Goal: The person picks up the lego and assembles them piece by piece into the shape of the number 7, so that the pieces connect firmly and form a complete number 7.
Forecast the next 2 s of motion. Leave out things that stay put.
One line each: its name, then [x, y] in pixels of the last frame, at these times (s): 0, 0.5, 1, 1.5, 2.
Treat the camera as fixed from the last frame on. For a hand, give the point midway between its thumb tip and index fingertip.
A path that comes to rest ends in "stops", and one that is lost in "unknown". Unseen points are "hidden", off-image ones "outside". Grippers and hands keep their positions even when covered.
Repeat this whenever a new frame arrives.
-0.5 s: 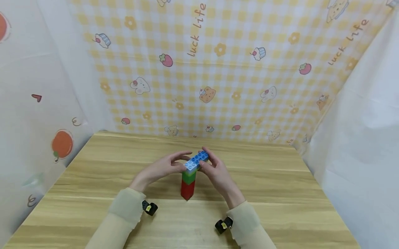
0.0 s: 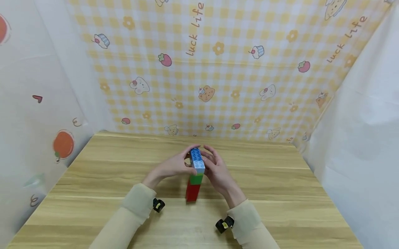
multicolored Lego number 7: [196, 174] [208, 172] [209, 166] [205, 165] [205, 167]
left hand: [198, 158] [202, 156] [192, 151] [188, 152] [189, 157]
right hand: [201, 153] [208, 154] [211, 151] [205, 153] [205, 157]

